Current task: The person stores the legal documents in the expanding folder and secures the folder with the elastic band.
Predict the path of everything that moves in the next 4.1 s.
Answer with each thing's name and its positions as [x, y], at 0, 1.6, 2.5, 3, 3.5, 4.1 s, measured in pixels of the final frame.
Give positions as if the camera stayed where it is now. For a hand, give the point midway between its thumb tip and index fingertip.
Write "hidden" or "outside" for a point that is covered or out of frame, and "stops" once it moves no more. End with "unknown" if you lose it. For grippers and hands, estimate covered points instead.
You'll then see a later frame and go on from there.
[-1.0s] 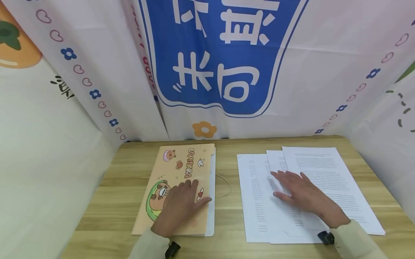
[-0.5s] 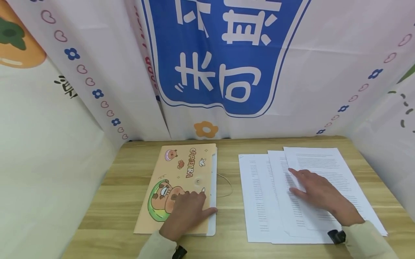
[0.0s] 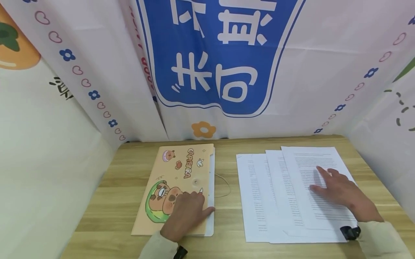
set of white printed documents: [322, 186] hidden [323, 187] [323, 187] [318, 185] [312, 182]
left hand: [201, 209] [194, 208] [189, 205] [185, 201] [182, 199] [174, 196]

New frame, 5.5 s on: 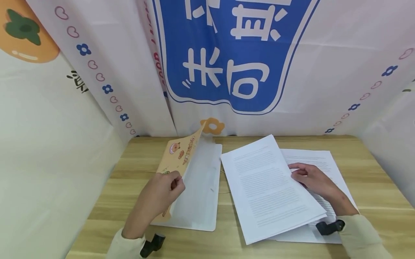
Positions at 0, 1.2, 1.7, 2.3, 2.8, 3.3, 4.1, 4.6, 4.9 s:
set of white printed documents: [267, 187] [257, 180] [260, 187] [254, 195] [246, 185] [236, 177] [222, 181] [214, 182] [211, 182]
right hand: [284, 171] [274, 164] [271, 165] [264, 169] [258, 167] [254, 162] [243, 172] [236, 175] [232, 174]

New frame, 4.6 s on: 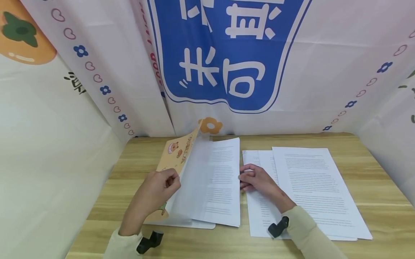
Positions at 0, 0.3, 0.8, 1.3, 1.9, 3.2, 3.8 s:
set of white printed documents: [211, 181] [208, 181] [205, 180] [201, 181] [198, 180] [194, 181] [194, 182]
right hand: [234, 174] [230, 173] [225, 174] [219, 175] [215, 173] [208, 173] [217, 172]

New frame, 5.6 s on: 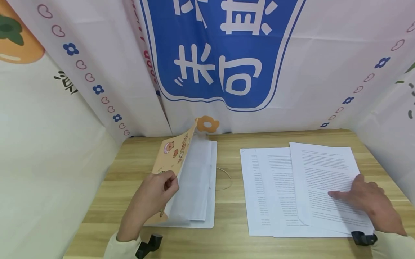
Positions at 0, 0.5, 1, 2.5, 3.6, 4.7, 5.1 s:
set of white printed documents: [327, 186] [331, 187] [327, 186] hidden [264, 177] [249, 186] [238, 177]

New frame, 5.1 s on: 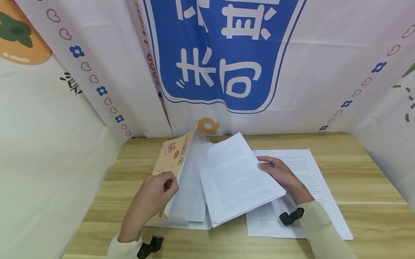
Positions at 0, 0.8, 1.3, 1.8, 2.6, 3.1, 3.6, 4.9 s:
set of white printed documents: [237, 178] [222, 173] [216, 174] [209, 179] [197, 181] [194, 181] stops
right hand: [252, 161] [242, 161] [237, 165] [228, 173] [214, 178] [209, 179] [204, 184] [210, 183]

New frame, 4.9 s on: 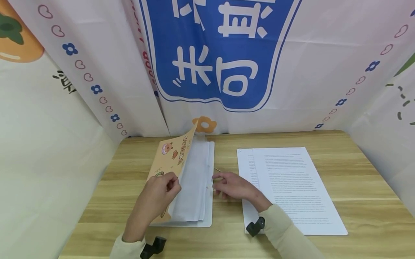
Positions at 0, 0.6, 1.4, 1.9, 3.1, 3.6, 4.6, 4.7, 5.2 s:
set of white printed documents: [294, 189] [294, 189] [291, 188] [292, 188] [296, 183] [297, 176] stops
set of white printed documents: [248, 175] [248, 175] [248, 175] [247, 188] stops
right hand: [207, 182] [259, 172] [306, 182] [307, 183] [318, 180] [319, 176] stops

